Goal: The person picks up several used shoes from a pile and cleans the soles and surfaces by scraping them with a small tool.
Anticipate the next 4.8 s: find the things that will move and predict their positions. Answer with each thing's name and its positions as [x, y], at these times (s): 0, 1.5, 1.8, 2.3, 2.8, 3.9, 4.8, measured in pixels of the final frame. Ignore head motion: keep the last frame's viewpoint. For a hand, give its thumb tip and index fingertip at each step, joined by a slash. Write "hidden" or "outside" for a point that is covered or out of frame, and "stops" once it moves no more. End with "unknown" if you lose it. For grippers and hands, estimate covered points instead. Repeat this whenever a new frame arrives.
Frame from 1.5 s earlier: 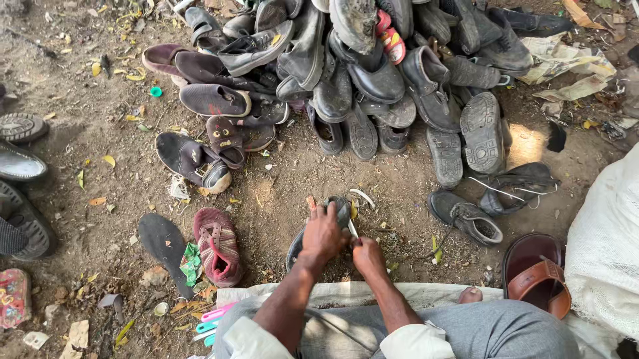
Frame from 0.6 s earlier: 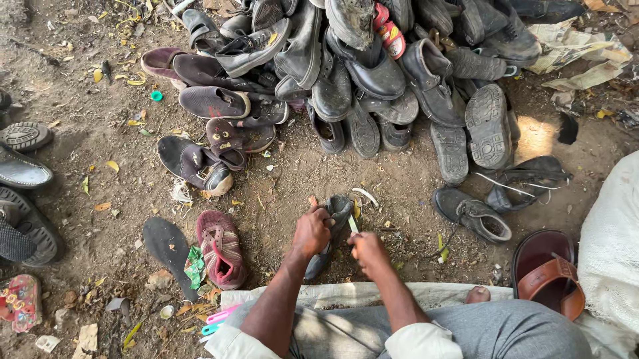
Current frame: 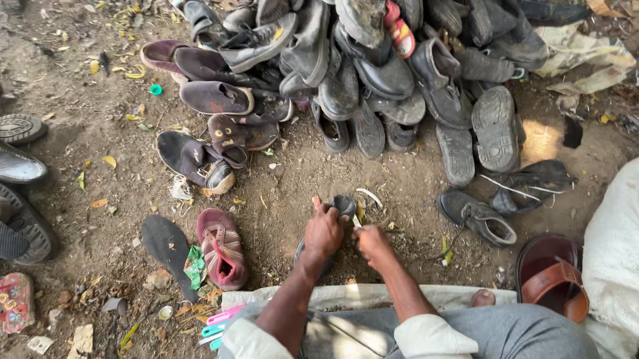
red-handled knife: [356, 223] hidden [351, 239] hidden hidden [354, 237] [363, 229]
worn dark grey shoe (upper): [327, 231] [326, 234] [328, 232] [330, 232] [331, 229] [336, 220] [348, 205]
left hand: [347, 214]/[336, 218] [339, 215]/[334, 222] [338, 213]/[334, 219] [342, 214]/[337, 217] [340, 208]/[341, 215] [341, 229]/[332, 221] [354, 212]/[341, 212]
right hand: [357, 227]/[353, 239] [352, 254]/[350, 263] [349, 246]/[345, 255] [350, 251]/[350, 257] [350, 257]/[348, 262] [357, 250]/[356, 258] [362, 235]/[366, 239]

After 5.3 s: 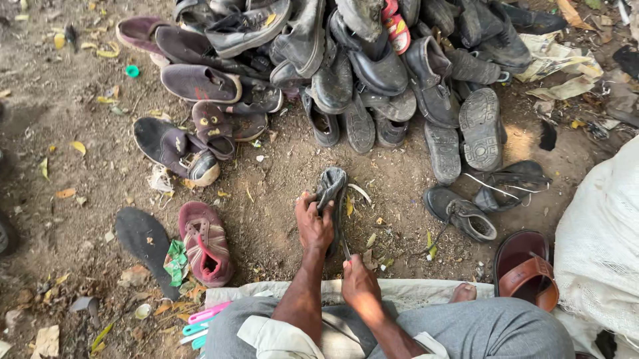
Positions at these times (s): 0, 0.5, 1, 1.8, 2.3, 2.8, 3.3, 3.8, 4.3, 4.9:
red-handled knife: [346, 251] [349, 250] [340, 270] [365, 247] [394, 145] [378, 196] [364, 241] [362, 254] [355, 242] [359, 211]
worn dark grey shoe (upper): [332, 201] [334, 198] [332, 200] [312, 192] [312, 188] [304, 184] [307, 199] [316, 198] [314, 202] [331, 204]
grey sole with grid heel: hidden hidden hidden [332, 206] [334, 201] [335, 199] [339, 198] [344, 197] [343, 195] [316, 206]
thin grey insole: hidden hidden hidden [339, 195] [366, 163] [244, 238] hidden hidden hidden hidden
left hand: [332, 202]/[321, 200] [330, 203]/[320, 201] [327, 197]/[321, 203] [313, 196]/[317, 199] [315, 196]/[316, 201] [327, 218]/[339, 199] [341, 220]/[343, 207] [355, 222]/[352, 210] [361, 216]/[353, 208] [342, 189]/[333, 196]
right hand: [347, 261]/[351, 265] [348, 258]/[351, 264] [339, 275]/[340, 284] [356, 255]/[357, 262] [373, 168]/[386, 160] [274, 259]/[270, 258] [368, 246]/[363, 251] [362, 261]/[356, 268] [354, 254]/[350, 259] [361, 218]/[361, 225]

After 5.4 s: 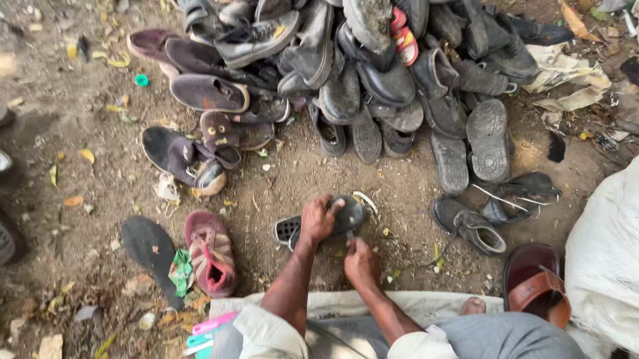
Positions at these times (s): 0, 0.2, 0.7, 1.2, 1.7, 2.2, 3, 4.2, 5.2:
red-handled knife: [351, 237] [340, 245] [325, 247] [366, 215] [357, 205] [383, 210] [383, 213] [356, 213] [341, 231]
worn dark grey shoe (upper): [334, 216] [334, 208] [324, 205] [224, 195] hidden hidden hidden hidden hidden
grey sole with grid heel: [315, 223] [313, 217] [318, 223] [312, 225] [312, 225] [338, 229] hidden hidden hidden
dusty black lace-up shoe: [339, 94] [339, 94] [339, 94] [339, 94] [339, 94] [339, 94] [339, 94] [336, 211] [354, 212]
left hand: [341, 199]/[332, 199] [336, 197]/[330, 204] [319, 188]/[319, 196] [208, 212]/[209, 210] outside [326, 238]/[313, 229] [310, 103]/[308, 118] [304, 228]/[302, 216] [337, 233]/[332, 234]
right hand: [350, 245]/[350, 249] [342, 258]/[342, 264] [326, 259]/[324, 262] [355, 232]/[354, 232] [344, 221]/[357, 215] [367, 223]/[372, 219] [386, 234]/[387, 225] [368, 228]/[367, 225] [355, 251]/[356, 250]

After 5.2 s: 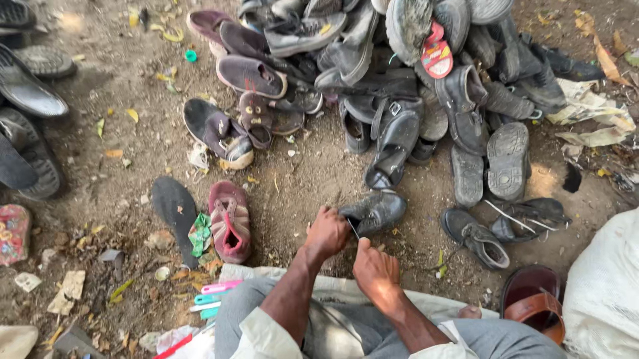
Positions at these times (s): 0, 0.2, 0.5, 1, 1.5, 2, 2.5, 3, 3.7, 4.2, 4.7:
red-handled knife: [354, 230] [360, 236] [355, 231] [359, 238] [356, 240] [354, 252] [352, 257] [347, 264] [339, 274] [348, 252] [356, 232]
dusty black lace-up shoe: [370, 213] [371, 209] [371, 212] [373, 214] [370, 212] [371, 213] [371, 213] [360, 207] [355, 206] [333, 213] [325, 194]
left hand: [351, 232]/[345, 232] [350, 233]/[344, 234] [349, 232]/[344, 236] [351, 230]/[344, 234] [352, 229]/[344, 230] [356, 225]/[348, 224] [358, 226]/[351, 226] [347, 226]/[344, 231] [343, 218]/[340, 224] [342, 234]/[334, 238] [363, 217]/[356, 221]
right hand: [366, 251]/[367, 250] [369, 257]/[371, 256] [364, 249]/[364, 252] [363, 251]/[363, 251] [358, 252]/[357, 248] [357, 258]/[350, 261] [353, 262]/[346, 265] [344, 263]/[340, 269] [342, 275]/[337, 283] [340, 269]/[335, 272] [359, 239]/[353, 241]

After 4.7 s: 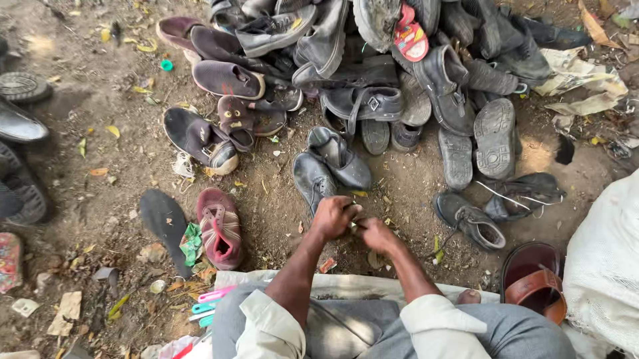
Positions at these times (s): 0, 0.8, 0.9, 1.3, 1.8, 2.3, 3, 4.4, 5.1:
red-handled knife: [354, 224] [352, 239] [349, 235] [349, 244] [342, 240] [345, 241] [367, 229] [356, 233] [354, 218]
dusty black lace-up shoe: [319, 189] [320, 183] [318, 183] [319, 184] [320, 183] [315, 184] [312, 222] [317, 217] [329, 213]
left hand: [359, 210]/[352, 214] [352, 194]/[349, 195] [352, 194]/[349, 197] [354, 194]/[351, 198] [350, 190]/[350, 198] [349, 203]/[350, 199] [362, 216]/[356, 211] [362, 197]/[357, 193] [356, 206]/[345, 198]
right hand: [358, 232]/[353, 234] [358, 249]/[358, 256] [356, 244]/[356, 247] [353, 252]/[350, 257] [340, 250]/[340, 260] [345, 252]/[340, 254] [366, 231]/[364, 235] [365, 245]/[367, 234] [356, 225]/[354, 226]

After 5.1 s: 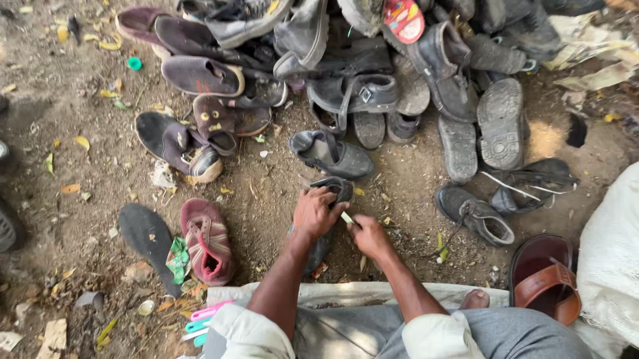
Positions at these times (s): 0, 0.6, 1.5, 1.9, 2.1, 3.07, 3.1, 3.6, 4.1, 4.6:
red-handled knife: [347, 219] [344, 240] [341, 251] [339, 277] [349, 255] [337, 267] [335, 266] [336, 265] [349, 248] [348, 244]
dusty black lace-up shoe: [319, 217] [316, 223] [322, 217] [317, 219] [307, 221] [302, 215] [301, 215] [296, 209] [298, 212] [300, 204]
left hand: [348, 208]/[336, 200] [344, 202]/[334, 202] [339, 195]/[330, 201] [330, 188]/[324, 198] [301, 183]/[299, 200] [326, 218]/[301, 197] [326, 219]/[301, 197] [310, 201]/[291, 194] [339, 228]/[336, 202] [349, 227]/[335, 214]
right hand: [350, 227]/[348, 227] [344, 240]/[345, 240] [345, 265]/[346, 266] [342, 288]/[344, 295] [347, 267]/[349, 268] [337, 269]/[343, 279] [335, 268]/[341, 278] [337, 267]/[339, 274] [350, 249]/[353, 250] [350, 251]/[353, 255]

